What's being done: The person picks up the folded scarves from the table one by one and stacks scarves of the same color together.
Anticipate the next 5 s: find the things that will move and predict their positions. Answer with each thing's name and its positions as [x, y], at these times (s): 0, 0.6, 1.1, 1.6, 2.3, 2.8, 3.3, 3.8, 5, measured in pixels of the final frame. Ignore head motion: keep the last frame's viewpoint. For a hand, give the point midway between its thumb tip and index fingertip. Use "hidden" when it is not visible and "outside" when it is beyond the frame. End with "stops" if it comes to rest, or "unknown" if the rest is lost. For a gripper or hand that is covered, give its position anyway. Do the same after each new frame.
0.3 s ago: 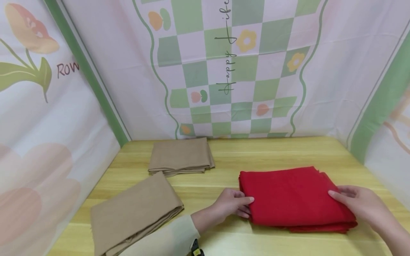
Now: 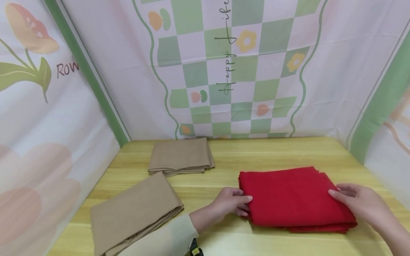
left hand: [260, 198] [250, 187] [237, 177] [213, 171] [160, 175] [125, 179] [107, 193] [110, 200] [115, 209]
right hand: [343, 187] [345, 181] [321, 168] [288, 164] [246, 163] [215, 170] [192, 181] [186, 189] [178, 199]

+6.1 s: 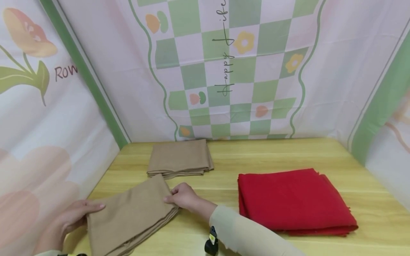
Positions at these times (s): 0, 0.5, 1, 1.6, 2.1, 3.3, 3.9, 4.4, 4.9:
folded tan scarf with loose threads: [131, 213] [130, 214] [130, 213] [132, 207] [135, 200] [147, 193] [153, 191] [161, 192] [168, 194]
right hand: [174, 201] [173, 197] [171, 195] [171, 190] [175, 185] [188, 182] [195, 183] [202, 189] [209, 192]

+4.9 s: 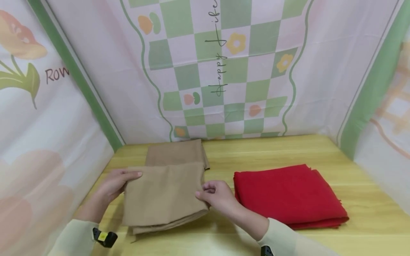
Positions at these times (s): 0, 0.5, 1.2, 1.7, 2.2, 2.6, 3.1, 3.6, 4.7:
folded tan scarf with loose threads: [165, 195] [170, 197] [173, 200] [173, 201] [174, 202] stops
left hand: [150, 176] [156, 177] [158, 179] [161, 180] [163, 180] [163, 180] [163, 182] [163, 182] [156, 178]
right hand: [205, 191] [210, 197] [212, 201] [212, 202] [213, 202] [214, 203] [215, 206] [217, 206] [221, 203]

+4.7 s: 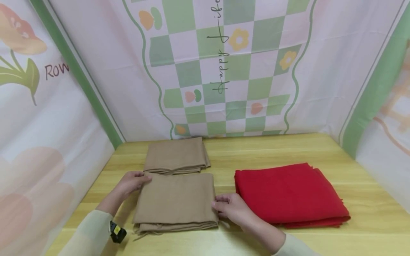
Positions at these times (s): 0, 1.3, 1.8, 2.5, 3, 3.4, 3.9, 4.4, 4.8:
left hand: [157, 176] [148, 167] [148, 162] [155, 161] [158, 161] [159, 160] [160, 160] stops
right hand: [222, 201] [214, 171] [211, 155] [212, 157] [213, 156] [212, 158] stops

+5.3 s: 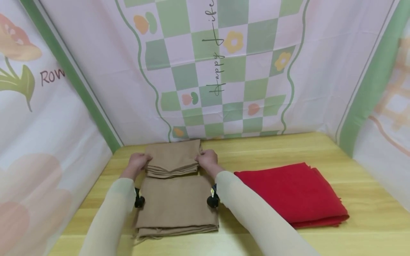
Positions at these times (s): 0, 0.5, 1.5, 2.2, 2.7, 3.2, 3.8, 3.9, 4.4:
left hand: [158, 159] [159, 153] [162, 148] [162, 148] [162, 148] [160, 149] [158, 151] [158, 151] [157, 154]
right hand: [204, 158] [202, 153] [200, 147] [202, 145] [204, 145] [203, 147] [203, 150] [203, 151] [204, 155]

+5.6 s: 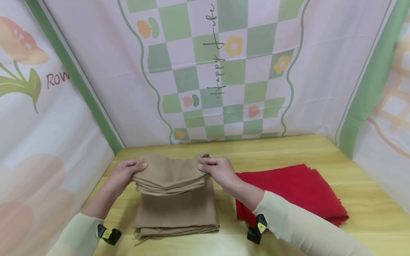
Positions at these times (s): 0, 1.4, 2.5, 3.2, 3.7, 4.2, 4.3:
folded tan scarf: [171, 174] [171, 184] [173, 191] [174, 194] stops
left hand: [156, 163] [155, 176] [155, 185] [155, 192] [154, 197] [154, 201] [155, 201]
right hand: [208, 162] [210, 176] [212, 188] [214, 197] [214, 201] [216, 206] [216, 206]

